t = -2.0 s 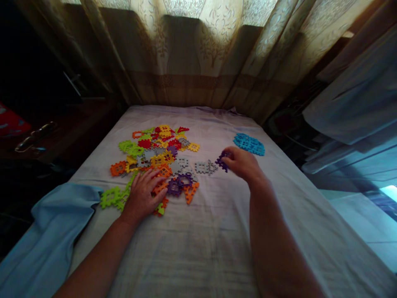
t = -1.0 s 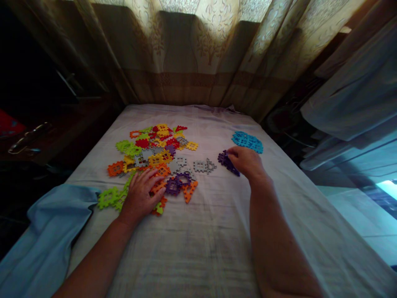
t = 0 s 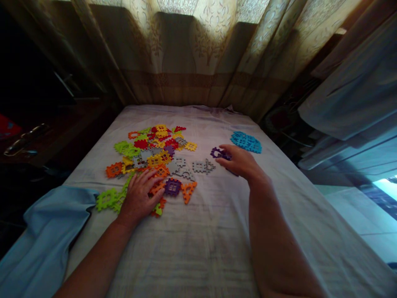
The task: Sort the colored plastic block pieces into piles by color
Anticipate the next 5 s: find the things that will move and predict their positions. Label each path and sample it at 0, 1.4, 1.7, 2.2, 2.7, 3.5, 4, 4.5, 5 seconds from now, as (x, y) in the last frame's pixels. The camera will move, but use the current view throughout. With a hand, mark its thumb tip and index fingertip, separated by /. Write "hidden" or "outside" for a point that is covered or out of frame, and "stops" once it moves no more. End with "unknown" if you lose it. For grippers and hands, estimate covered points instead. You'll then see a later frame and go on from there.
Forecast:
purple window square: (172, 187) (172, 187) (173, 185) (194, 164) (239, 154) hidden hidden hidden hidden
solid purple piece: (169, 151) (169, 151) (169, 151) (169, 151) (169, 151) (165, 149) (206, 149) (225, 155) (213, 136)
right hand: (216, 160)/(217, 148) (172, 194)/(175, 182) (176, 189)/(177, 180) (196, 170)/(197, 160) (237, 156)/(241, 152) (170, 153)/(164, 149) (209, 155)/(210, 150) (220, 162)/(229, 148) (209, 140)/(215, 130)

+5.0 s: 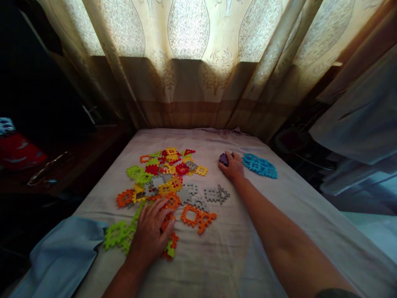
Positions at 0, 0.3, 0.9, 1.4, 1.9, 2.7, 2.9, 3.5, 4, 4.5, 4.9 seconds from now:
gray triangle piece: (223, 195) (223, 195) (223, 195) (221, 202) (218, 210) (222, 210) (222, 209) (235, 201) (254, 203) stops
gray slotted square: (212, 195) (212, 195) (212, 195) (212, 195) (212, 195) (212, 195) (212, 195) (212, 195) (212, 195) (220, 200) (251, 192)
left hand: (171, 219)/(172, 212) (171, 220)/(172, 212) (172, 220)/(173, 212) (165, 217)/(168, 207) (184, 197)/(179, 180) (164, 225)/(166, 220) (159, 222)/(163, 218) (165, 226)/(168, 219) (166, 225)/(169, 220) (168, 225)/(169, 221) (168, 225)/(169, 214)
right hand: (220, 162)/(226, 152) (218, 157)/(224, 148) (221, 163)/(227, 152) (203, 200)/(200, 192) (222, 199)/(215, 195) (217, 218)/(216, 203) (217, 219)/(216, 204) (236, 206)/(227, 196) (226, 204)/(221, 195) (223, 206)/(221, 196) (251, 195)/(254, 188)

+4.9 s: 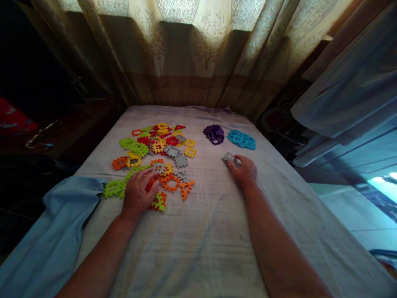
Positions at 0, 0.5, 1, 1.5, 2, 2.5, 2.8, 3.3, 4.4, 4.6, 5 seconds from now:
gray window square: (159, 169) (159, 169) (163, 172) (181, 164) (228, 158) (228, 160) (228, 160) hidden hidden hidden hidden
gray arch piece: (181, 175) (181, 175) (181, 175) (181, 175) (181, 175) (179, 174) (179, 172) (209, 160) (226, 160) (226, 160) hidden
gray triangle piece: hidden hidden hidden hidden hidden (169, 171) (169, 171) (169, 171) (164, 172) (167, 172) (214, 153)
left hand: (157, 181)/(158, 174) (159, 182)/(159, 173) (160, 183)/(164, 176) (160, 184)/(157, 165) (170, 192)/(171, 180) (156, 181)/(154, 178) (162, 187)/(163, 177) (163, 187)/(164, 182) (161, 184)/(162, 182) stops
right hand: (229, 162)/(233, 157) (225, 162)/(225, 158) (170, 179)/(167, 167) (179, 168)/(178, 159) (228, 161)/(230, 158) (183, 174)/(184, 169) (181, 179)/(183, 170) (215, 159)/(213, 157) (174, 176)/(172, 176) (177, 172)/(176, 173) (222, 156)/(221, 157)

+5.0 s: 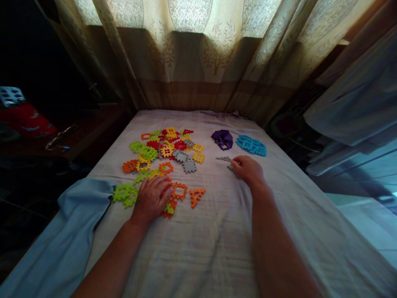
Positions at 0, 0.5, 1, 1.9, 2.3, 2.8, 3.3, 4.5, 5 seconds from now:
solid gray square: (189, 166) (189, 166) (189, 166) (209, 160) (229, 160) stops
gray cutout piece: hidden hidden hidden (187, 161) (187, 161) (187, 161) (185, 162) (191, 168) (206, 169)
left hand: (171, 189)/(172, 185) (170, 189)/(172, 185) (170, 185)/(171, 182) (166, 174)/(172, 173) stops
right hand: (232, 162)/(230, 163) (229, 162)/(228, 161) (187, 176)/(185, 169) (207, 165)/(211, 160) (229, 165)/(229, 161) (193, 167)/(188, 157) (190, 169)/(186, 157) (193, 173)/(190, 162) (208, 173)/(207, 161)

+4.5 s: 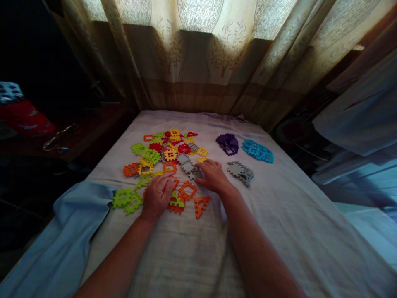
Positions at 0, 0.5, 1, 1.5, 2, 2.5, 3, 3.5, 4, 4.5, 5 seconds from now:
gray cutout piece: (196, 174) (212, 176) (246, 170) (246, 172) (246, 172) hidden hidden hidden hidden hidden hidden
solid gray square: (188, 166) (188, 166) (188, 166) (188, 166) (195, 172) (233, 165) (233, 168) (233, 168) hidden hidden hidden
solid gray square: (183, 159) (183, 159) (183, 159) (183, 159) (183, 159) (183, 159) (183, 159) (184, 162) (240, 178) (241, 176) hidden
left hand: (171, 180)/(176, 179) (172, 180)/(176, 179) (172, 180)/(176, 180) (172, 181)/(176, 180) (172, 180)/(176, 180) (172, 180)/(176, 180) (172, 180)/(176, 180) (171, 180)/(176, 180) (172, 181)/(176, 180) (162, 170)/(162, 166) (164, 160)/(160, 158)
right hand: (198, 179)/(194, 167) (213, 180)/(212, 166) (244, 166)/(252, 164) (209, 165)/(210, 160) (197, 177)/(199, 172) (231, 171)/(234, 165) (203, 167)/(202, 163) (186, 167)/(187, 164) (237, 184)/(238, 178) (230, 186)/(225, 186) (228, 187)/(223, 187)

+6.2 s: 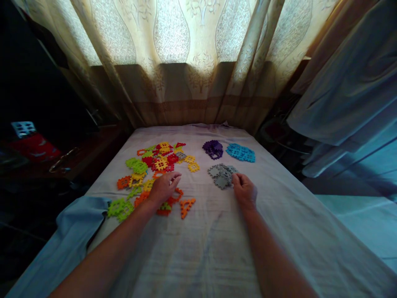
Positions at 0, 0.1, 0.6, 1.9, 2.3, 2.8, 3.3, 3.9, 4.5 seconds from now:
gray square piece: hidden hidden (155, 156) (157, 158) (168, 151) (227, 172) (226, 172) hidden hidden
gray window square: (181, 156) (181, 156) (181, 156) (181, 156) (181, 156) (181, 156) (183, 156) (219, 170) (223, 172)
left hand: (178, 177)/(180, 175) (172, 171)/(174, 170) (154, 155)/(156, 154) (156, 157)/(153, 156) (168, 151)/(169, 151) (226, 176)/(226, 173) (184, 158)/(179, 155) (218, 177)/(217, 164) (201, 171)/(200, 165)
right hand: (232, 173)/(230, 176) (234, 172)/(232, 176) (233, 175)/(232, 174) (232, 175)/(231, 175) (236, 174)/(234, 173) (238, 173)/(234, 173) (237, 174)/(234, 173) (238, 174)/(235, 173) (220, 178)/(231, 167)

